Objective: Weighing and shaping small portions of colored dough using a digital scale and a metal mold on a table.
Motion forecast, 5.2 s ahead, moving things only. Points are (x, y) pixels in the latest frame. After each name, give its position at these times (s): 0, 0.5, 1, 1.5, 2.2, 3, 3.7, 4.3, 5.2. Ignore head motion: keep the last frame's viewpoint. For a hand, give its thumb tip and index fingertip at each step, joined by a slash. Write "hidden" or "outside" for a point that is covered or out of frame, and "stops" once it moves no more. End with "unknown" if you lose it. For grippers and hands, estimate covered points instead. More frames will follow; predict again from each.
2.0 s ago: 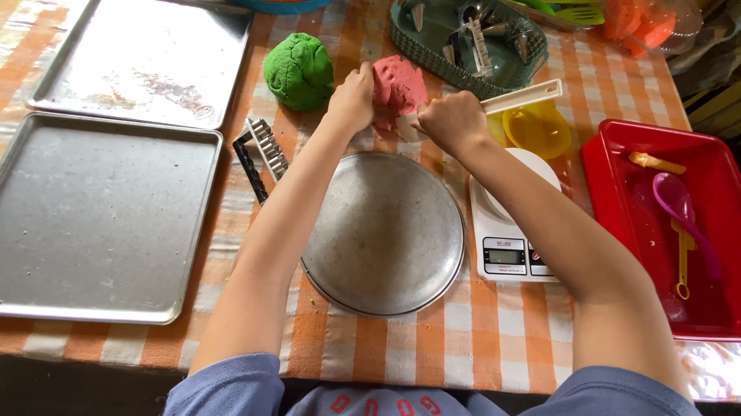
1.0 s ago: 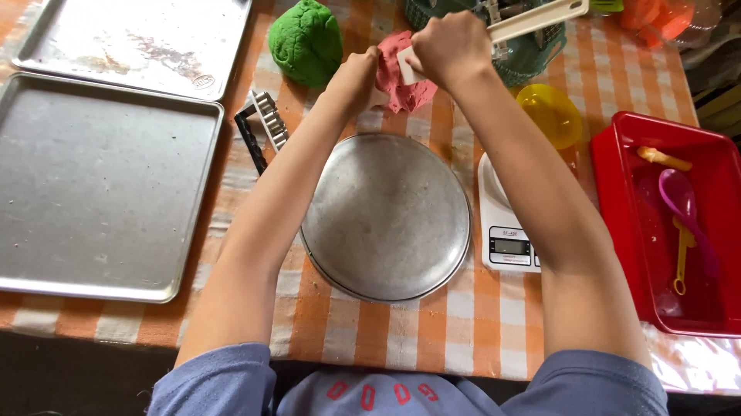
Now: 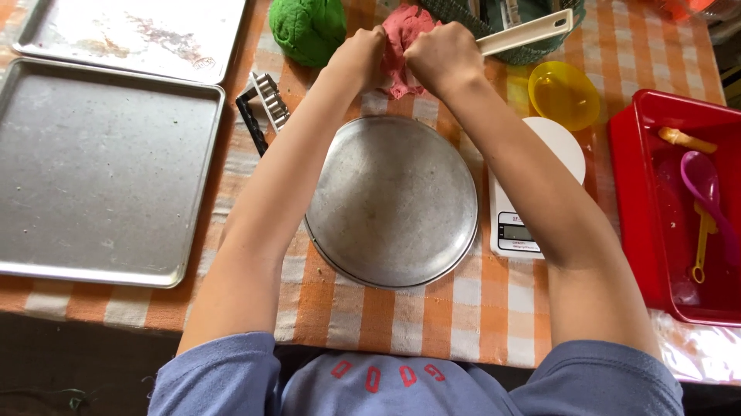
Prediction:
white spatula: (489, 45) (493, 52) (511, 63) outside (471, 2) (476, 36) outside outside (457, 15)
left hand: (386, 81)/(378, 50) (415, 78)/(380, 46) (370, 50)/(378, 44) (383, 80)/(374, 51) (378, 78)/(370, 54) (410, 103)/(379, 58) (379, 78)/(383, 56) (373, 74)/(383, 72) (358, 85)/(373, 83)
right hand: (438, 55)/(436, 74) (433, 64)/(441, 81) (426, 86)/(453, 90) (443, 17)/(447, 40) (419, 29)/(425, 52) (419, 67)/(434, 80) (418, 12)/(424, 28) (393, 34)/(411, 49) (403, 44)/(413, 62)

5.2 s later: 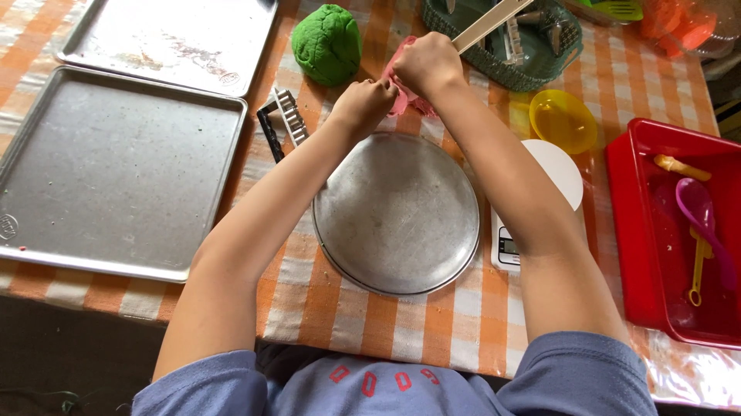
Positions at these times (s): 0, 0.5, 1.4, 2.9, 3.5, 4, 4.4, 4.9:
white spatula: (465, 40) (498, 58) (427, 26) (510, 61) (473, 103) (517, 99) stops
small pink dough portion: hidden (385, 107) (389, 107) (389, 101) (371, 4) (458, 25) outside outside
left hand: (371, 101)/(386, 99) (368, 109)/(390, 89) (366, 105)/(384, 97) (384, 109)/(384, 93) outside/(364, 1) (451, 75)/outside outside outside/(344, 0)
right hand: (415, 65)/(424, 81) (438, 101)/(456, 110) (384, 63)/(394, 78) (421, 98)/(451, 97) (404, 96)/(404, 90) (485, 74)/(466, 55) (553, 232)/(554, 228) (556, 238)/(566, 231)

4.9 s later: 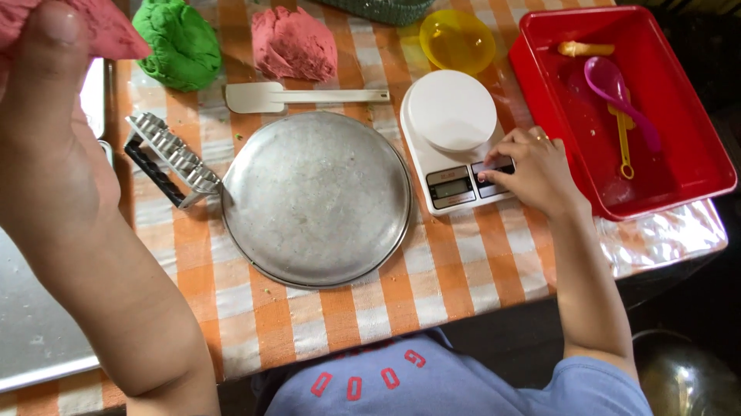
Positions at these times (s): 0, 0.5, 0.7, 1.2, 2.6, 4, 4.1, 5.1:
small pink dough portion: (81, 25) (313, 65) (422, 129) (484, 114) (452, 105) (457, 102) (457, 102) (445, 93)
left hand: (65, 13)/(74, 37) (323, 102)/(276, 38) (388, 148)/(400, 123) (397, 151)/(410, 141) (314, 108)/(292, 102) (267, 113)/(242, 81) (267, 115)/(242, 83) (268, 132)/(241, 96)
right hand: (480, 178)/(487, 167) (440, 178)/(454, 120) (397, 205)/(427, 83) (446, 162)/(476, 91) (463, 123)/(457, 93) (568, 37)/outside (555, 40)/outside (437, 72)/(448, 89)

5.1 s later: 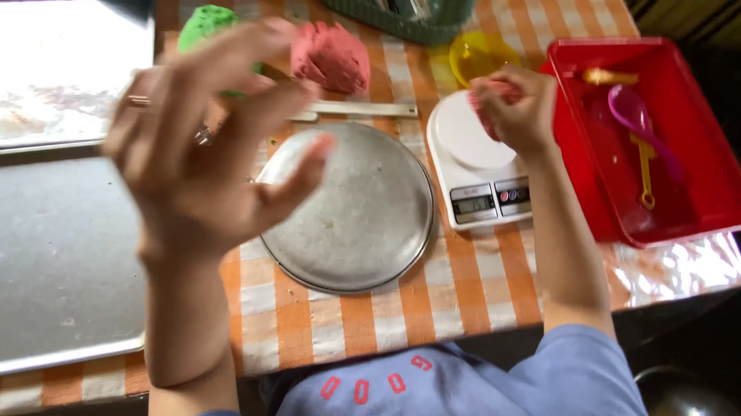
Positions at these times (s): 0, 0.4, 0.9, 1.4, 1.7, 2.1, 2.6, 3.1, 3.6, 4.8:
small pink dough portion: (493, 106) (383, 164) (245, 156) (298, 124) (334, 112) (338, 115) (346, 110) (339, 119) (347, 119) (333, 109)
left hand: (331, 131)/(305, 97) (453, 221)/(448, 148) (271, 79)/(299, 109) (305, 78)/(307, 118) (318, 61)/(319, 85) (332, 74)/(338, 83) (346, 71)/(350, 73) (364, 93)/(343, 114) (353, 85)/(338, 107) (312, 72)/(319, 100)
right hand: (469, 87)/(477, 103) (479, 47)/(427, 21) (408, 107)/(345, 43) (349, 109)/(348, 123) (390, 57)/(378, 91) (365, 67)/(361, 79) (390, 44)/(399, 79) (384, 59)/(386, 91) (400, 45)/(402, 91) (421, 59)/(375, 72)

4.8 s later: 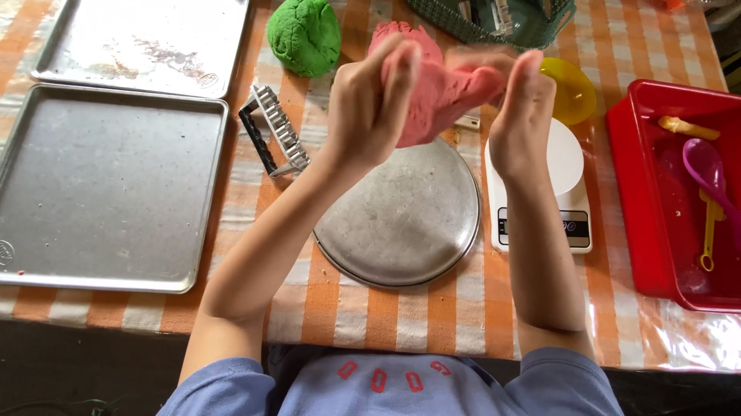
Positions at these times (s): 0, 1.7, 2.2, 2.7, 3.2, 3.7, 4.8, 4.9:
small pink dough portion: (434, 98) (437, 139) (400, 199) (406, 211) (391, 199) (391, 215) (403, 207) (399, 208)
left hand: (414, 61)/(407, 92) (408, 87)/(402, 106) (363, 189)/(366, 141) (409, 172)/(415, 148) (302, 79)/(283, 59) (272, 86)/(184, 25) (387, 182)/(407, 160) (391, 181)/(406, 167)
right hand: (521, 67)/(462, 75) (470, 83)/(478, 125) (428, 156)/(428, 136) (429, 140)/(417, 118) (338, 207)/(349, 181) (319, 173)/(324, 120) (408, 182)/(415, 170) (409, 182)/(416, 171)

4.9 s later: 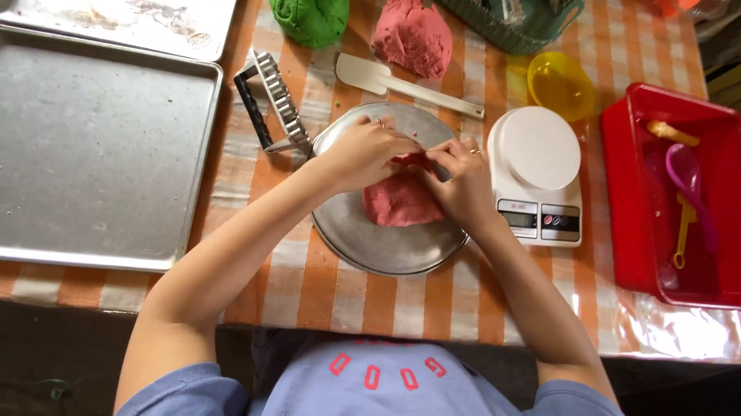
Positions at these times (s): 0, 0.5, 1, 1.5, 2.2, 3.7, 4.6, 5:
small pink dough portion: (403, 194) (408, 191) (403, 195) (398, 187) (394, 190) (407, 202) (395, 180) (389, 183)
left hand: (397, 166)/(413, 153) (402, 165)/(408, 154) (399, 163)/(402, 156) (366, 157)/(364, 151) (366, 153)/(360, 149) (357, 169)/(358, 152) (369, 163)/(377, 138) (371, 166)/(372, 161)
right hand: (413, 169)/(421, 158) (427, 166)/(433, 162) (437, 186)/(435, 179) (402, 162)/(409, 148) (387, 158)/(389, 148) (439, 181)/(434, 172) (433, 173)/(426, 142) (400, 179)/(390, 159)

